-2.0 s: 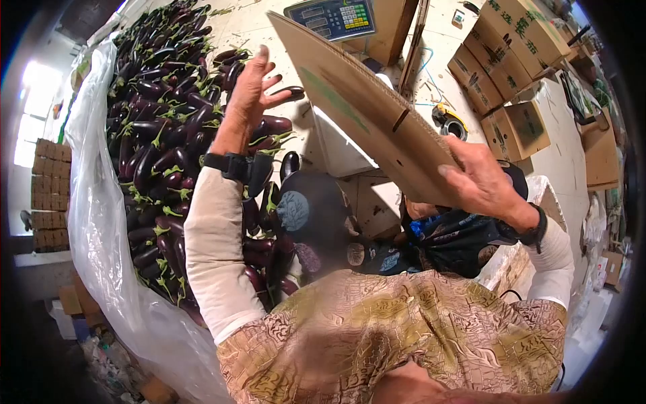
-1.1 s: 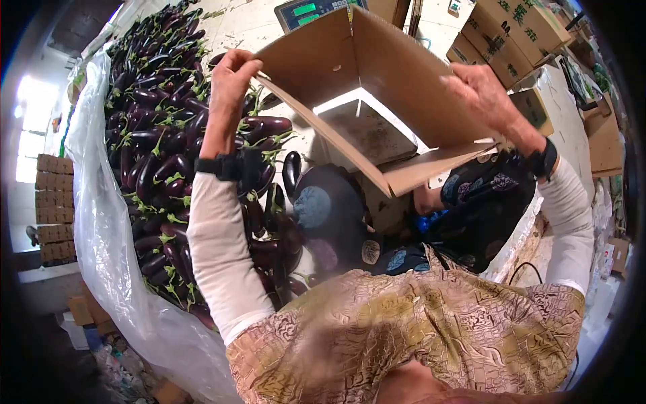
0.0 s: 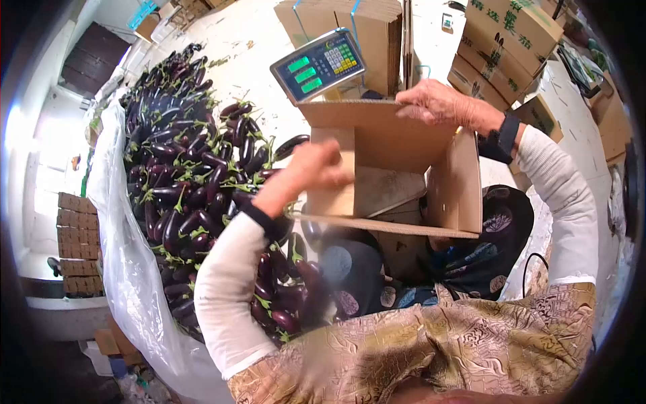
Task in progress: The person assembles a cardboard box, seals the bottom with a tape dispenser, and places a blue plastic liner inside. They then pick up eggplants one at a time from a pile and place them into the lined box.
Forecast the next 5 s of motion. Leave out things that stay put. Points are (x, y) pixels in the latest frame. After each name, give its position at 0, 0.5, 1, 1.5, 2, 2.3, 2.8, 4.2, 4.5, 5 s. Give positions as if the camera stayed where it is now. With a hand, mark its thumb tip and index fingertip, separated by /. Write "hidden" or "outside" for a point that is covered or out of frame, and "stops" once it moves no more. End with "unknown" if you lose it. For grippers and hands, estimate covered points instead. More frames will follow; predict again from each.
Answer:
brown cardboard box: (392, 170) (387, 166) (384, 171) (388, 162) (390, 161) (387, 168) (389, 169) (387, 186) stops
yellow tape dispenser: (461, 148) (461, 148) (461, 148) (461, 148) (461, 148) hidden hidden (458, 152) (455, 165) (496, 146)
left hand: (345, 172)/(329, 159) (339, 148)/(330, 148) (274, 171)/(311, 148) (294, 176)/(288, 156) (315, 142)/(304, 122) (295, 141)/(291, 131) (330, 132)/(330, 125) (338, 128)/(334, 127) stops
right hand: (403, 114)/(411, 107) (445, 151)/(447, 149) (379, 184)/(354, 168) (380, 184)/(356, 167) (415, 103)/(416, 80) (411, 178)/(398, 139) (412, 145)/(413, 113) (468, 150)/(471, 135) (462, 158)/(469, 147) (496, 144)/(495, 133)

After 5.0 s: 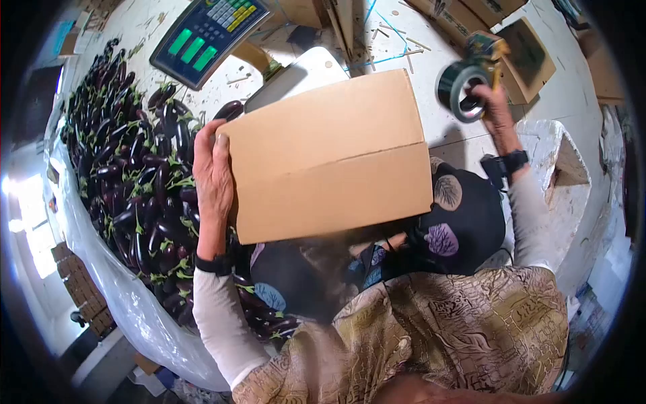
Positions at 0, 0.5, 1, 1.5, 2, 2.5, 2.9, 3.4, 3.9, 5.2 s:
brown cardboard box: (325, 162) (326, 147) (326, 141) (318, 150) (318, 150) (318, 150) (318, 150) (318, 150) (316, 152) (312, 158)
yellow tape dispenser: (472, 79) (360, 146) (231, 204) (232, 204) (204, 220) (219, 218) (208, 223) (203, 215) (193, 224) (190, 232)
left hand: (223, 133)/(225, 124) (218, 139)/(218, 127) (218, 140)/(217, 129) (174, 219)/(204, 186) (208, 185)/(228, 181) (173, 201)/(178, 202) (186, 194)/(194, 199) (219, 173)/(228, 178) (245, 164)/(255, 167) (233, 148)/(241, 129)
right hand: (474, 87)/(473, 69) (391, 185)/(386, 43) (301, 214)/(261, 148) (312, 198)/(263, 146) (281, 211)/(246, 157) (300, 214)/(269, 160) (285, 206)/(255, 161) (267, 206)/(244, 165) (256, 212)/(228, 170) (267, 205)/(237, 168)

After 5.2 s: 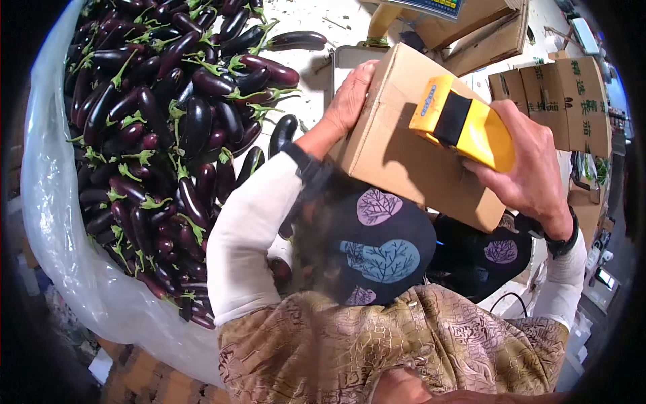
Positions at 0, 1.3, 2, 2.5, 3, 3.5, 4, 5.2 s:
brown cardboard box: (416, 141) (450, 151) (451, 153) (445, 152) (443, 142) (453, 140) (411, 124) (415, 151)
yellow tape dispenser: (461, 125) (508, 188) (476, 196) (445, 168) (465, 173) stops
left hand: (377, 75)/(383, 67) (421, 54)/(396, 32) (429, 55)/(402, 36) (422, 51)/(397, 35) (408, 45)/(389, 49) (406, 43)/(389, 46) (353, 32)/(340, 49) (379, 131)/(383, 118)
right hand: (478, 162)/(493, 117) (520, 214)/(536, 190) (484, 213)/(493, 196) (460, 175)/(462, 172) (493, 149)/(492, 141) (494, 131)/(498, 108) (477, 123)/(454, 116) (479, 141)/(491, 119)

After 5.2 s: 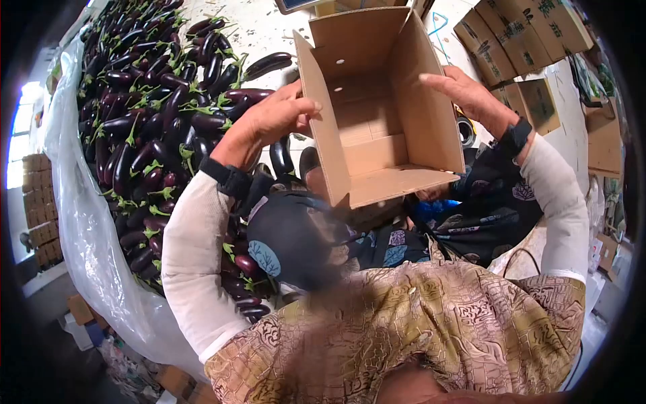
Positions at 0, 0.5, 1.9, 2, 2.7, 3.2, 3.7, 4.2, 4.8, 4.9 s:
brown cardboard box: (378, 116) (371, 122) (408, 113) (414, 110) (410, 101) stops
blue plastic liner bag: hidden hidden hidden hidden hidden hidden (470, 208) (485, 210) (532, 226) (532, 227)
bundle of blue plastic bags: (436, 209) (436, 209) (436, 209) (436, 209) (448, 205) (461, 209) (482, 225) (528, 258) stops
left hand: (316, 106)/(325, 96) (304, 121)/(288, 105) (356, 120)/(344, 131) (350, 122)/(340, 132) (312, 135)/(310, 134) (309, 139)/(307, 135) (301, 150)/(299, 142) unknown
right hand: (423, 79)/(434, 56) (436, 96)/(450, 90) (503, 198)/(501, 209) (485, 218)/(486, 225) (486, 210)/(490, 206) (457, 232)/(458, 218) (469, 216)/(473, 220) (507, 217)/(503, 213) (556, 236)/(539, 209) (555, 238)/(540, 210)

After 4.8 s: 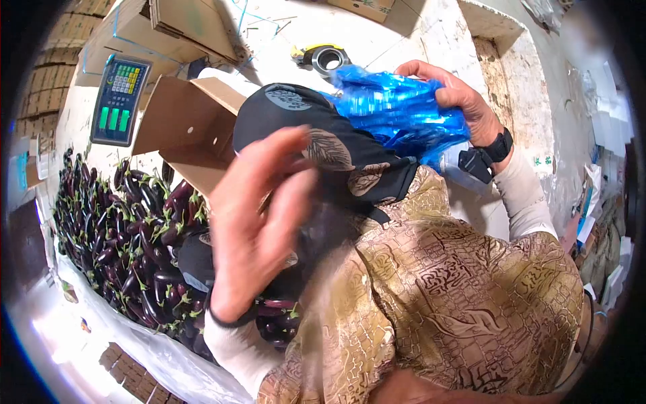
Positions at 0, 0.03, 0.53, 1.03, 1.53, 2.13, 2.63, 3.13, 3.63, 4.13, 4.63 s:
blue plastic liner bag: (399, 109) (398, 112) (386, 111) (193, 124) (137, 159) (137, 195) (149, 196) (125, 181) (184, 204) (216, 281) (181, 280)
bundle of blue plastic bags: (429, 149) (429, 149) (411, 125) (405, 116) (398, 152) stops
left hand: (298, 179)/(292, 134) (325, 172)/(318, 124) (333, 96)/(344, 97) (30, 175)/(34, 152) unknown
right hand: (446, 88)/(399, 75) (445, 92)/(400, 77) (428, 118)/(403, 98) (421, 150)/(423, 145) (271, 131)/(249, 109) (186, 134)/(171, 129) (128, 185)/(139, 172) (147, 96)/(154, 101) (373, 38)/(343, 31) (408, 228)/(393, 216) (206, 266)/(197, 237)

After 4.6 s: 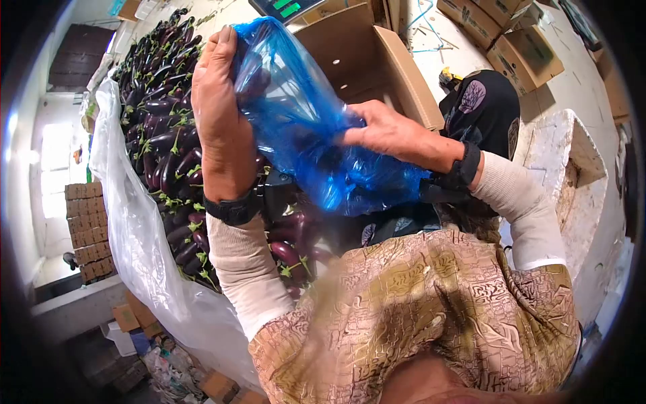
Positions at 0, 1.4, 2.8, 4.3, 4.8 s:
blue plastic liner bag: (313, 131) (375, 76) (349, 49) (347, 70) (354, 67)
left hand: (225, 34)/(240, 34) (235, 43)/(239, 45) (319, 77)/(313, 56) (340, 123)/(336, 90) (332, 74)/(332, 79)
right hand: (338, 143)/(335, 122) (441, 1)/(428, 1) (408, 67)/(411, 64) (432, 103)/(435, 98) (406, 83)/(395, 48)

